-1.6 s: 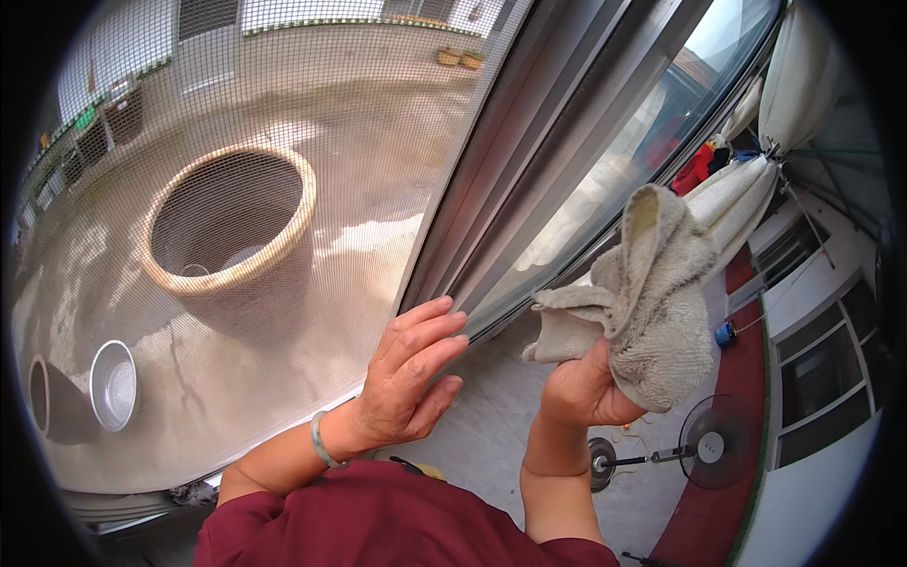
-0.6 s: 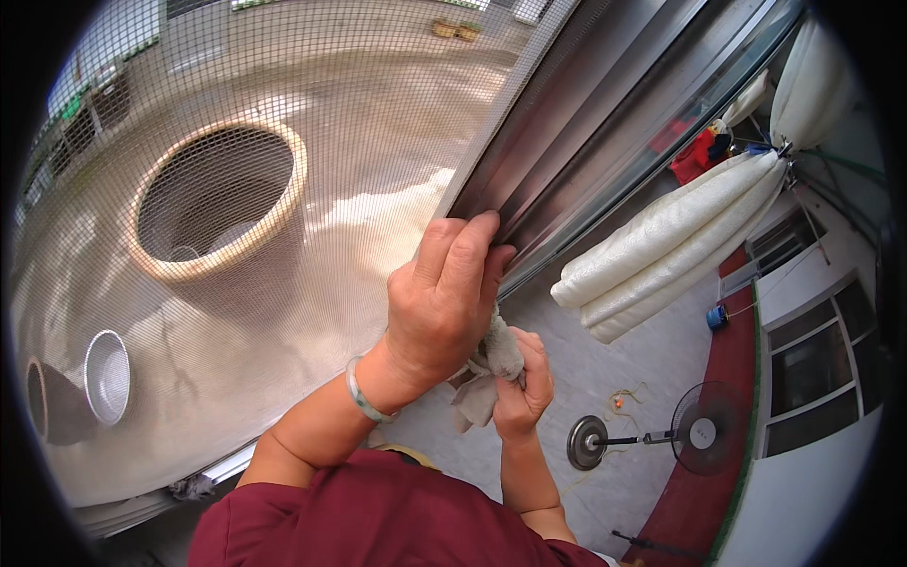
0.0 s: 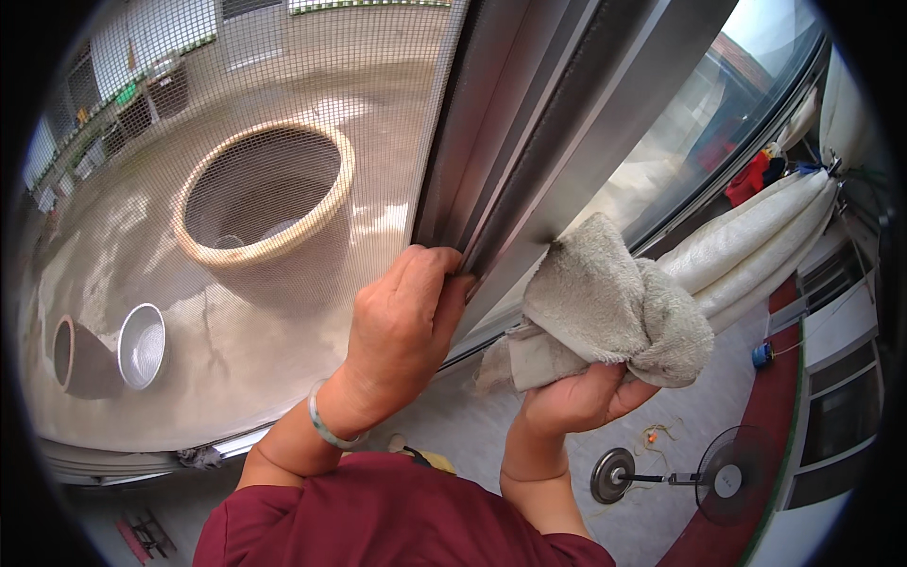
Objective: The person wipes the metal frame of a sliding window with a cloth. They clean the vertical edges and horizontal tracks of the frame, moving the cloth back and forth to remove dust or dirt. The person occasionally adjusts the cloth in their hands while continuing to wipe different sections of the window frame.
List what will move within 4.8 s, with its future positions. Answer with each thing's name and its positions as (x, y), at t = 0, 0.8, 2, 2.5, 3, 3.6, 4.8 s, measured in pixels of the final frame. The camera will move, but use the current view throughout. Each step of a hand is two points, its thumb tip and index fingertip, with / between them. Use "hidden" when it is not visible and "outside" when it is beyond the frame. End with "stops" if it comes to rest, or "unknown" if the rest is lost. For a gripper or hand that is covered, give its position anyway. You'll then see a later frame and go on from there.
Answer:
gray cleaning cloth: (602, 309) (512, 283) hidden hidden hidden (447, 341) (492, 286)
left hand: (461, 280)/(456, 264) (449, 295)/(448, 281) (458, 296)/(457, 285) (449, 294)/(450, 282) (438, 284)/(445, 277) (438, 288)/(442, 283) (419, 302)/(460, 274)
right hand: (610, 341)/(647, 299) (460, 312)/(473, 289) unknown

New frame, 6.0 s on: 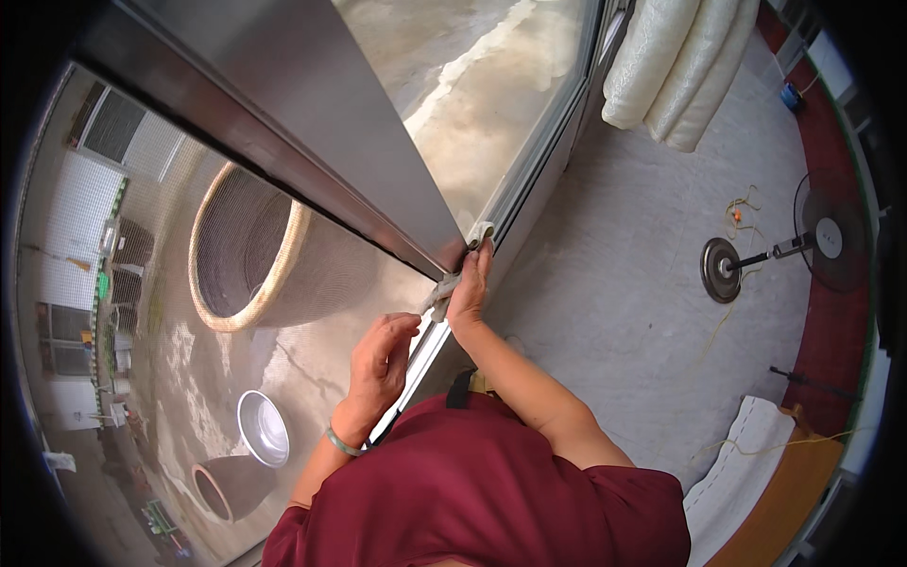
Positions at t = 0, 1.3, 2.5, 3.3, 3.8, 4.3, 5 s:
gray cleaning cloth: (456, 275) (449, 293) (389, 123) (424, 196) (420, 167) (410, 150) hidden
left hand: (405, 336)/(415, 324) (403, 151)/(352, 117) (272, 271)/(220, 176) (331, 284)/(241, 163) (325, 288)/(248, 183) (331, 281)/(279, 191) (413, 181)/(320, 180)
right hand: (473, 252)/(482, 234) (463, 276)/(468, 272) (366, 211)/(346, 179) (407, 255)/(390, 240) (397, 237)/(378, 215) (397, 240)/(368, 204) unknown

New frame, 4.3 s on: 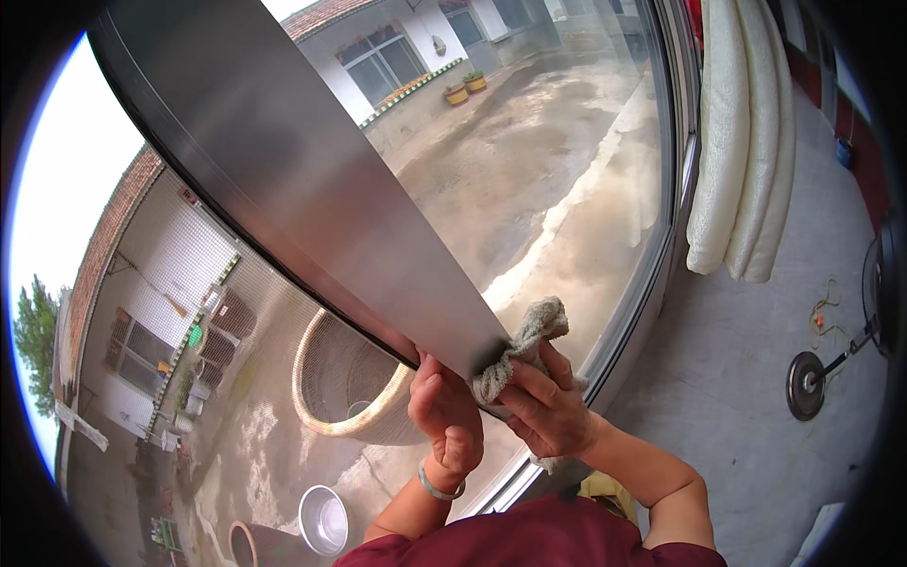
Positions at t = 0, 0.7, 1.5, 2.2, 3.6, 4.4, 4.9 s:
gray cleaning cloth: (522, 349) hidden (460, 269) hidden (364, 143) (537, 391) (323, 71)
left hand: (458, 441)/(430, 377) (521, 369)/(456, 369) (483, 442)/(423, 386) (485, 442)/(461, 368) (450, 470)/(431, 388) (404, 447)/(412, 391) (428, 440)/(409, 390)

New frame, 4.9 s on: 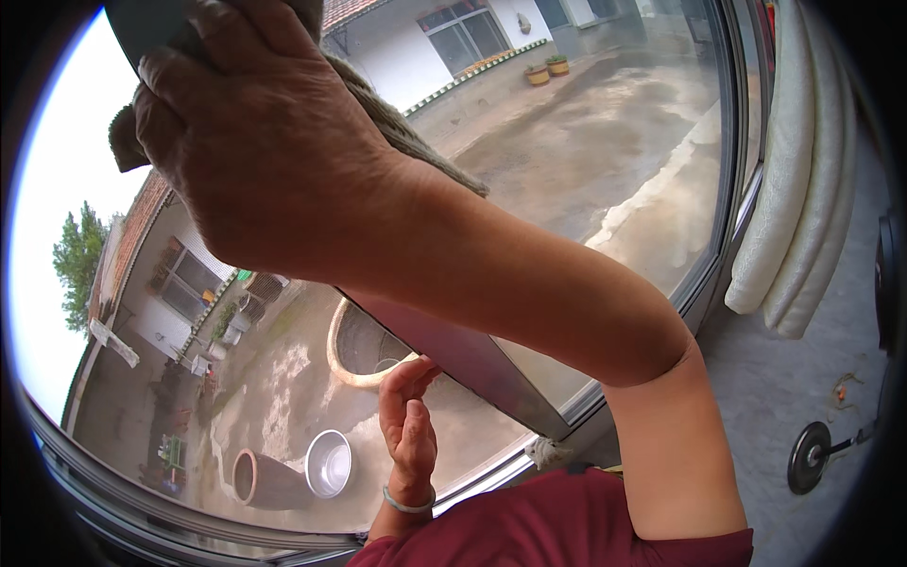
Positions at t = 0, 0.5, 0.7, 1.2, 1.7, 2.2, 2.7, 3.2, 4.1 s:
gray cleaning cloth: (354, 92) (352, 179) (205, 20) hidden hidden hidden hidden (131, 157) (534, 404)
left hand: (415, 405)/(413, 359) (465, 348)/(448, 327) (466, 347)/(448, 337) (475, 347)/(452, 332) (482, 362)/(456, 332) (470, 369)/(462, 341) (462, 368)/(446, 335) (455, 369)/(451, 339) (377, 369)/(445, 336)
right hand: (172, 164)/(171, 109) (359, 273)/(294, 218) (205, 113)/(163, 73) unknown

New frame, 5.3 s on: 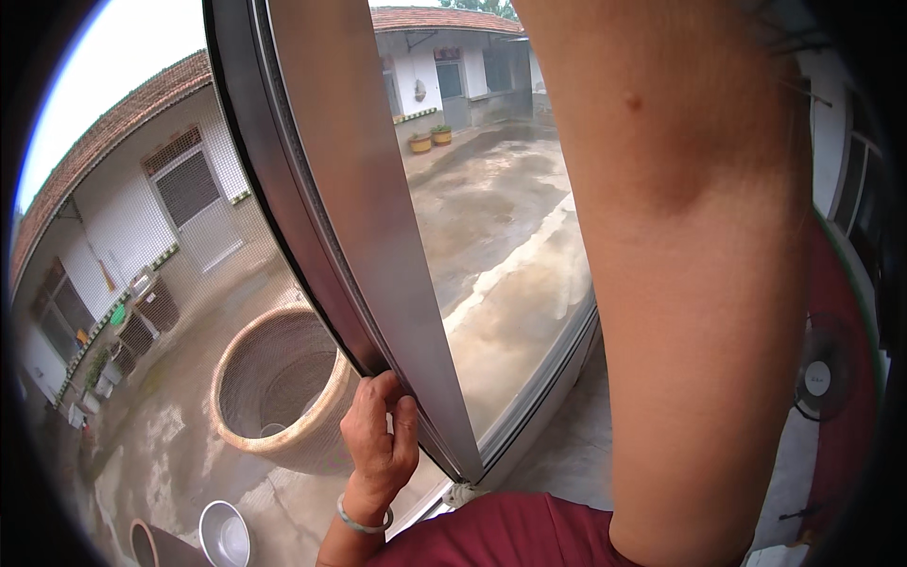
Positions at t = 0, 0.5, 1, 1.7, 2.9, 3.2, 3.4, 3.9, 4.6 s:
gray cleaning cloth: hidden hidden hidden (430, 435) (475, 476) (475, 473) (478, 463) (472, 446) (464, 425)
left hand: (406, 397)/(401, 378) (409, 399)/(404, 378) (383, 397)/(395, 379) (369, 411)/(346, 368) (414, 380)/(363, 365) (401, 390)/(357, 382) (399, 392)/(342, 383) (402, 398)/(330, 393) (424, 380)/(351, 374)

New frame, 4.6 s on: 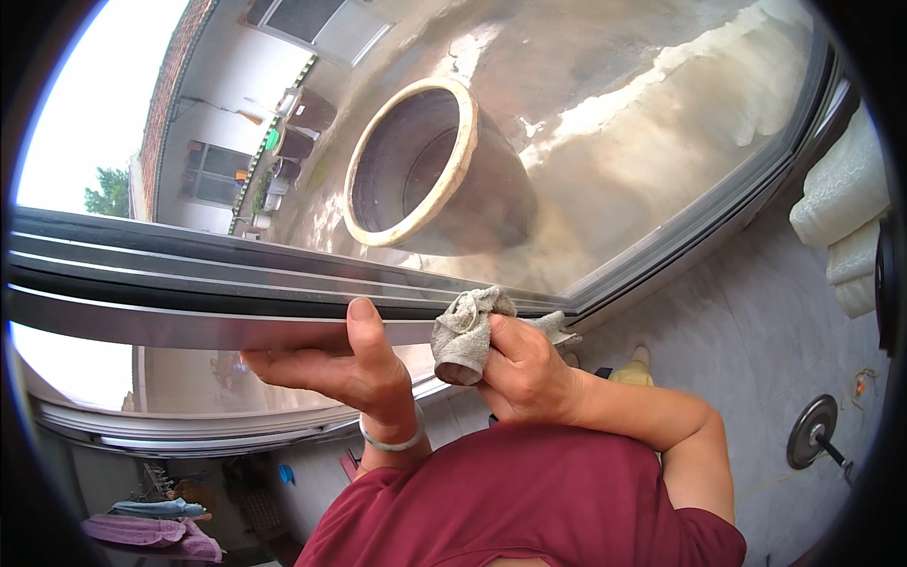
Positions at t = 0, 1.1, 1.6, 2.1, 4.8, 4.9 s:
gray cleaning cloth: (468, 332) (486, 332) (476, 328) (274, 300) (66, 149) (99, 185)
left hand: (346, 309)/(246, 315) (248, 327)/(141, 338) (203, 316)/(112, 335) (177, 323)/(160, 299) (217, 358)/(230, 296) (232, 341)/(231, 285)
right hand: (480, 370)/(452, 349) (500, 363)/(473, 347) (505, 369)/(471, 369) (307, 378)/(246, 371) unknown

